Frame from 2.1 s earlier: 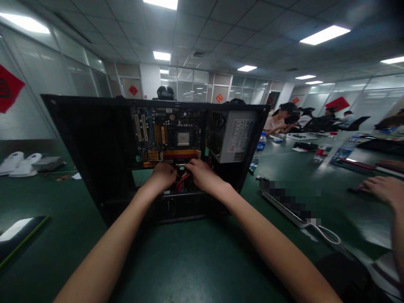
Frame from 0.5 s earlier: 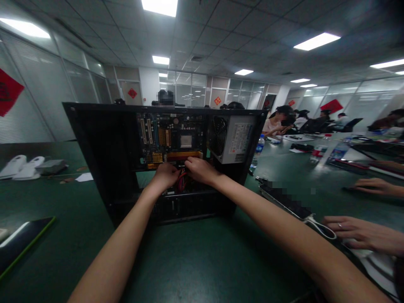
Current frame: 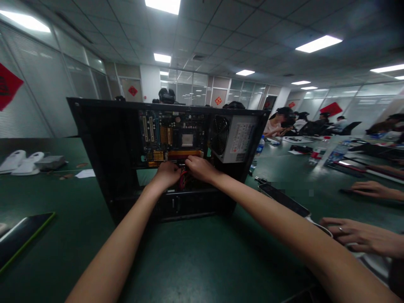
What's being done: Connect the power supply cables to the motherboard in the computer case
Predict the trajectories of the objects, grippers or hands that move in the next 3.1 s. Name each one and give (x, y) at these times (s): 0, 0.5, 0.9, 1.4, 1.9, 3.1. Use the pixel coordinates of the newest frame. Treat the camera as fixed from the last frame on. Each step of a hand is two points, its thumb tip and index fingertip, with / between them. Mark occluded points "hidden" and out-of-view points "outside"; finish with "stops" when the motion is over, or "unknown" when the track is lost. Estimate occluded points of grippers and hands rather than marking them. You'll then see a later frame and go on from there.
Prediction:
left hand: (180, 169)/(179, 177) (181, 165)/(177, 169) stops

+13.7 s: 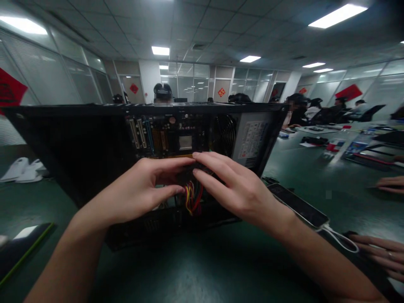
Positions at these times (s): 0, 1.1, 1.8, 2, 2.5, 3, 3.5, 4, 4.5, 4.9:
multicolored power cable bundle with connector: (191, 188) (190, 187) (187, 182) (186, 183) (186, 182) (183, 185) (182, 183) (183, 184) stops
left hand: (188, 190)/(198, 163) (190, 180)/(203, 160) (177, 173)/(184, 168) (179, 178)/(187, 169) (177, 179)/(180, 176) (177, 179)/(181, 176) (177, 177)/(183, 175) (178, 176)/(182, 174) stops
right hand: (207, 184)/(194, 176) (202, 176)/(195, 170) (205, 176)/(200, 175) (201, 178)/(198, 176) (201, 179)/(197, 178) (198, 182)/(194, 180) stops

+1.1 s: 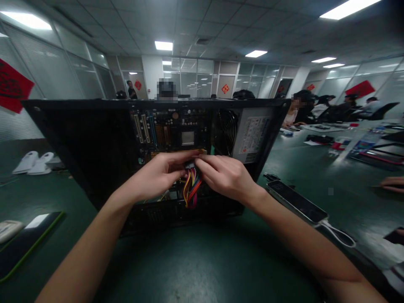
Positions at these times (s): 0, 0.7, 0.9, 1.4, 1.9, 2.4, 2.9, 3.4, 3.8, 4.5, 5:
left hand: (191, 173)/(204, 154) (179, 167)/(186, 163) (181, 173)/(188, 163) (179, 173)/(181, 170) (179, 174)/(183, 171) (179, 171)/(185, 170) (179, 170)/(183, 169) (179, 170)/(180, 168) (181, 169)/(180, 170) (177, 172)/(178, 168) (179, 170)/(175, 177)
right hand: (203, 169)/(196, 164) (205, 170)/(201, 170) (202, 172)/(200, 171) (202, 174)/(198, 172) stops

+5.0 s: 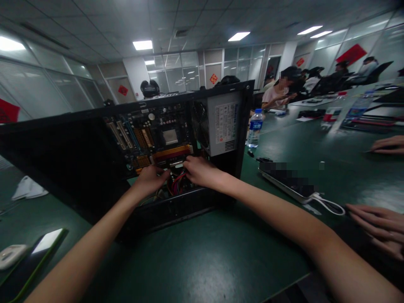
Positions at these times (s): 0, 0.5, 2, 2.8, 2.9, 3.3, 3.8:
right hand: (188, 172)/(187, 171) (187, 172)/(186, 171) (187, 168)/(185, 167) (182, 166)/(181, 164) stops

